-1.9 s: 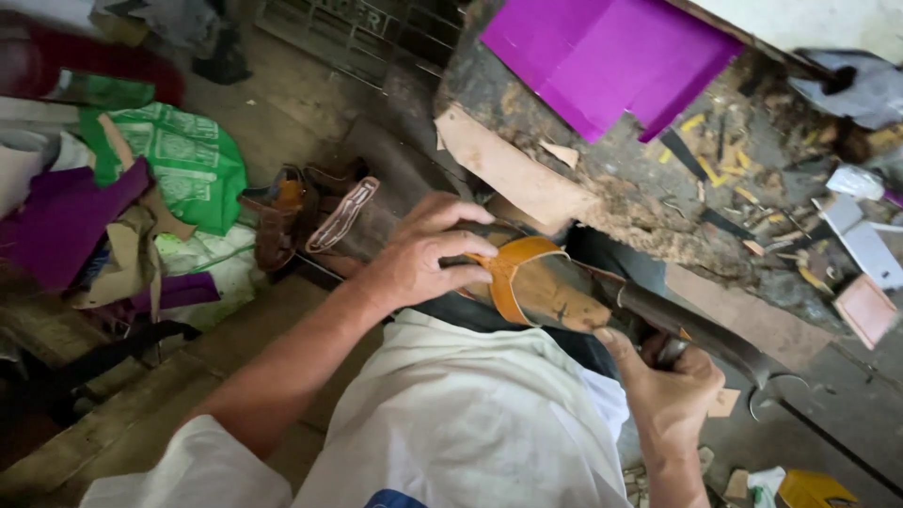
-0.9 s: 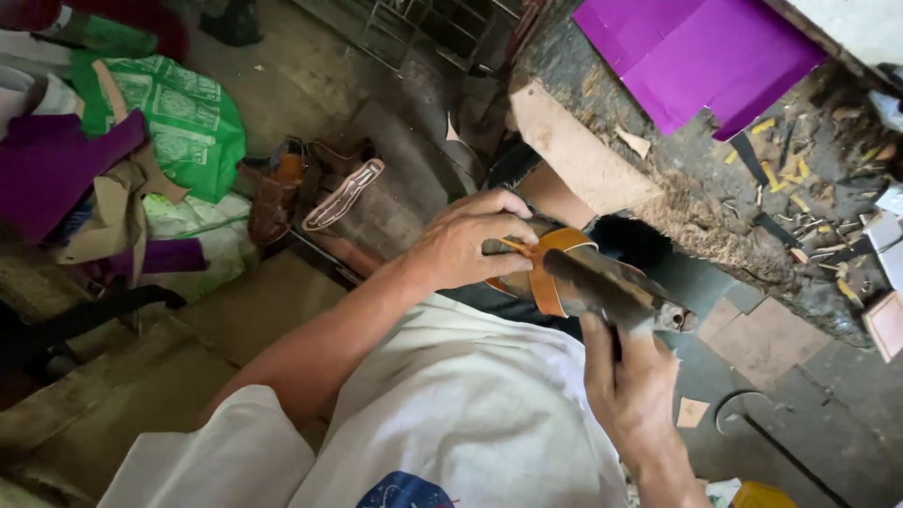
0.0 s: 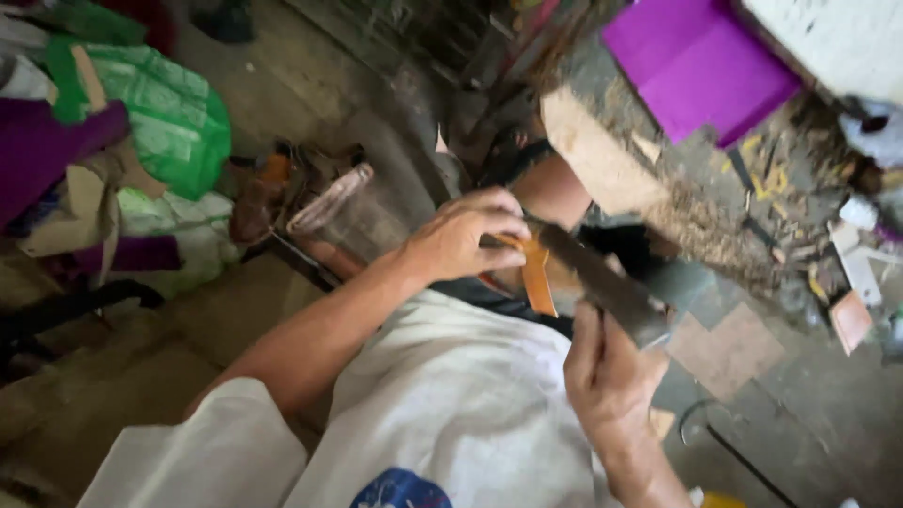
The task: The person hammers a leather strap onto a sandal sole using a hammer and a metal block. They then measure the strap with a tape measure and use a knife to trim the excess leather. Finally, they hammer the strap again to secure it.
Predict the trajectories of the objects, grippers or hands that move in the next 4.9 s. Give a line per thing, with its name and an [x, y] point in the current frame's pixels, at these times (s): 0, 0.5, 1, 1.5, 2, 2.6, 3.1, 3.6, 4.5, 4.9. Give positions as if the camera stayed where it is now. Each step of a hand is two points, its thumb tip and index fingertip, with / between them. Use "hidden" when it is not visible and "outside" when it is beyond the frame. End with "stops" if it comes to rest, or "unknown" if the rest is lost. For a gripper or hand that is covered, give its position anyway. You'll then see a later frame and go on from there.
metal cobbler's hammer: [604, 294] [597, 275] [593, 277] [626, 290] outside outside stops
tan-strap sandal on a light-topped shoe last: [556, 279] [562, 278] [561, 279] [567, 273] [576, 269] [580, 275] [735, 431] outside outside outside
left hand: [527, 254]/[526, 231] [531, 256]/[531, 234] [529, 255]/[530, 229] [534, 257]/[533, 232] [532, 229]/[533, 208] [516, 250]/[530, 215] [665, 415]/[677, 313] [878, 165]/[862, 75] outside outside
right hand: [558, 292]/[569, 305] [579, 290]/[584, 298] [565, 279]/[572, 284] [599, 311]/[596, 306] outside [659, 364]/[675, 327] outside/[882, 461] outside outside outside

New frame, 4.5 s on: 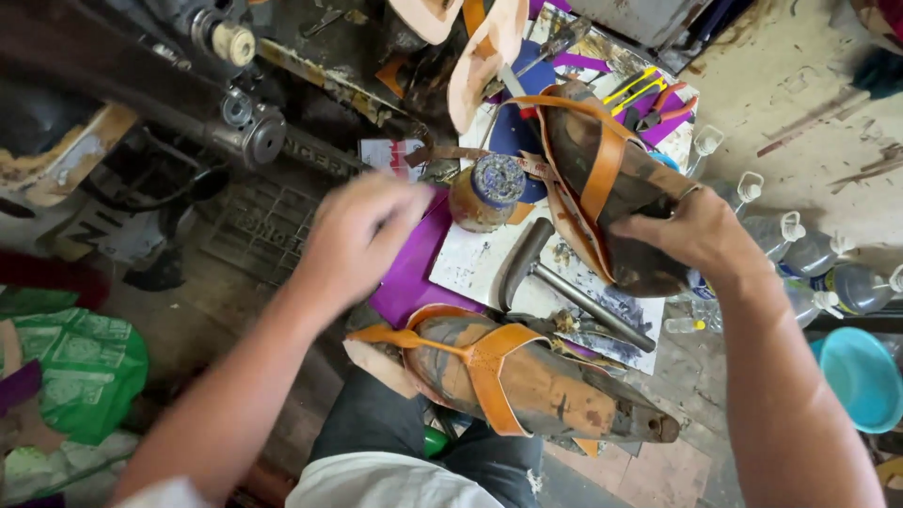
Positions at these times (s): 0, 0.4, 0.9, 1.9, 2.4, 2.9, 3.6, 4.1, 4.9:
tan-strap sandal on a light-topped shoe last: [529, 384] [529, 384] [529, 384] [529, 384] [529, 384] [529, 384] [533, 386] [539, 390] [550, 398]
tan-strap sandal on a dark shoe last: [614, 190] [617, 194] [766, 156] [561, 167] stops
pink and white tape measure: [473, 154] [535, 165] [614, 135] [628, 314] [442, 337] [612, 311] [462, 315] [418, 319] [420, 327]
left hand: [420, 208]/[433, 212] [474, 165]/[484, 156] [573, 75]/[544, 94] [599, 321]/[618, 328] [377, 323]/[357, 324] [561, 363]/[548, 339] [396, 350]/[399, 330] [410, 364]/[402, 311] [422, 359]/[427, 308]
right hand: [617, 230]/[636, 207] [609, 248]/[643, 199] [720, 242]/[770, 189] [675, 313]/[662, 307] unknown

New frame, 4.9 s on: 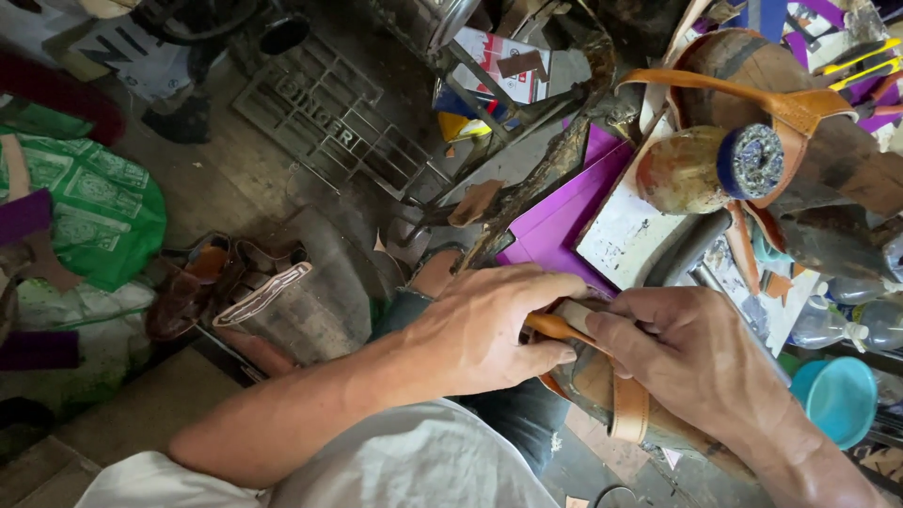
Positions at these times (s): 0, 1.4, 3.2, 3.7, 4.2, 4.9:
tan-strap sandal on a light-topped shoe last: [635, 395] [645, 394] [648, 377] stops
pink and white tape measure: [576, 316] [597, 321] outside [869, 464] outside [706, 263]
left hand: [569, 353]/[585, 294] [575, 351]/[575, 304] outside outside outside [658, 183]/[664, 236]
right hand: [594, 317]/[612, 364] [619, 327]/[604, 334] unknown

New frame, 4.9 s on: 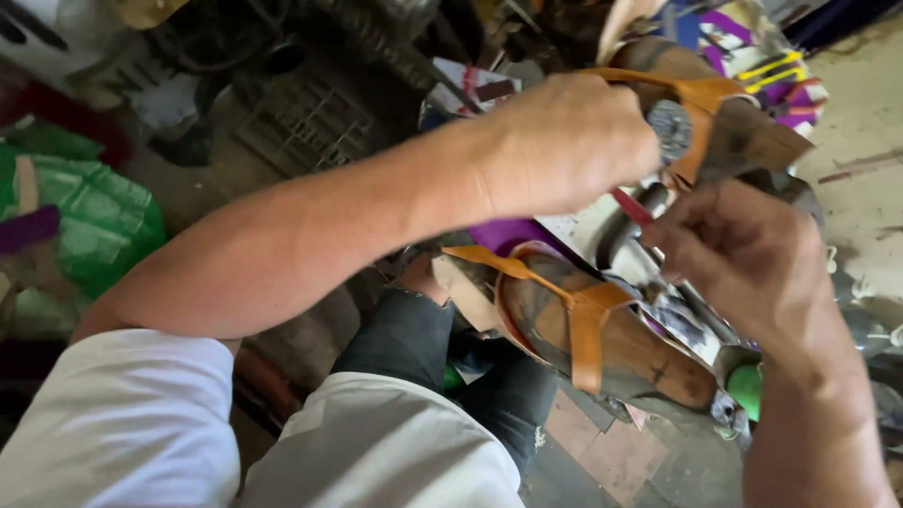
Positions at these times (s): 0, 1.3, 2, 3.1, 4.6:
tan-strap sandal on a light-topped shoe last: [614, 336] [610, 352] [607, 353] [614, 349] [605, 348]
pink and white tape measure: [632, 209] [546, 260] [541, 268] [577, 285] [576, 287]
left hand: [590, 147]/[597, 189] [542, 317]/[523, 246] [541, 317]/[527, 250] [544, 304]/[523, 268] [539, 305]/[519, 269]
right hand: [652, 242]/[656, 245] [582, 286]/[563, 270] [568, 285]/[549, 279] [640, 314]/[631, 314] [634, 314]/[626, 315]

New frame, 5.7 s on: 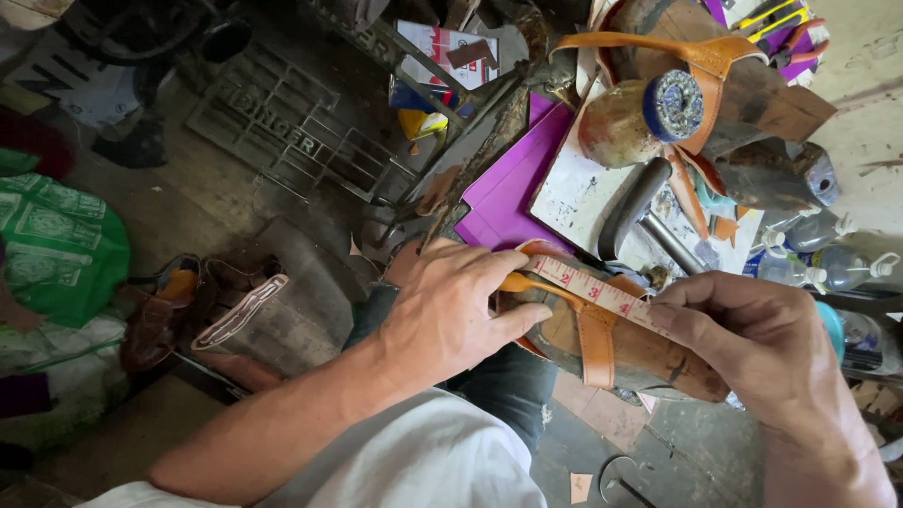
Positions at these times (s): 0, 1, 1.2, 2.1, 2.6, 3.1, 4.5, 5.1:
tan-strap sandal on a light-topped shoe last: [614, 336] [611, 336] [612, 337] [609, 335] [608, 332] [596, 319] [646, 304] [890, 31]
pink and white tape measure: [593, 289] [592, 288] [593, 287] [581, 287] [579, 286] [589, 288] [860, 397] [863, 204]
left hand: [548, 316]/[526, 260] [546, 315]/[525, 265] [545, 315]/[519, 276] [541, 311]/[519, 270] [539, 310]/[516, 274] [543, 308]/[524, 273] [599, 312]/[583, 220] outside
right hand: [658, 312]/[654, 317] [655, 310]/[654, 312] [657, 310]/[656, 318] [639, 315]/[630, 320] [636, 313]/[629, 317] [643, 328]/[636, 315] [808, 397]/[832, 346] outside

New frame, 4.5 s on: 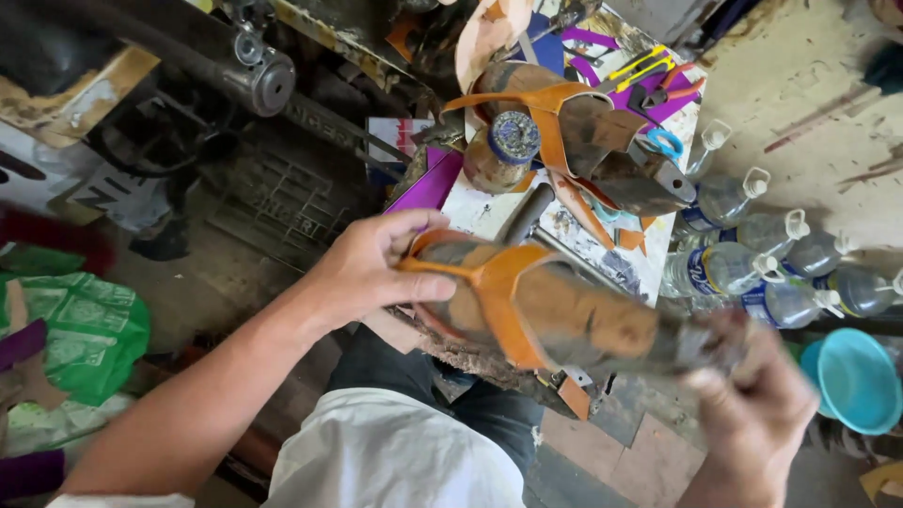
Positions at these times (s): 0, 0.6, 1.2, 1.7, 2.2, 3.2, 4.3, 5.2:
tan-strap sandal on a light-topped shoe last: [557, 310] [724, 62] [643, 93] stops
tan-strap sandal on a dark shoe last: [578, 134] [578, 134] [590, 127] [602, 128] [597, 305] [487, 319] [435, 316] [440, 314]
pink and white tape measure: [734, 364] [741, 199] [703, 232] [728, 184] [701, 236] [639, 352] [372, 302] [371, 297]
left hand: [449, 295]/[456, 232] outside [520, 83]/[562, 56] [523, 97]/[557, 62] [468, 271]/[478, 222] [366, 293]/[369, 279] [341, 318]/[335, 309] [341, 295]/[348, 290]
right hand: [685, 369]/[708, 321] [815, 126]/[833, 124] [719, 197]/[736, 171] [677, 198]/[724, 160] [667, 411]/[663, 398] [636, 351]/[627, 334] [409, 305]/[416, 317] [395, 300]/[390, 294]

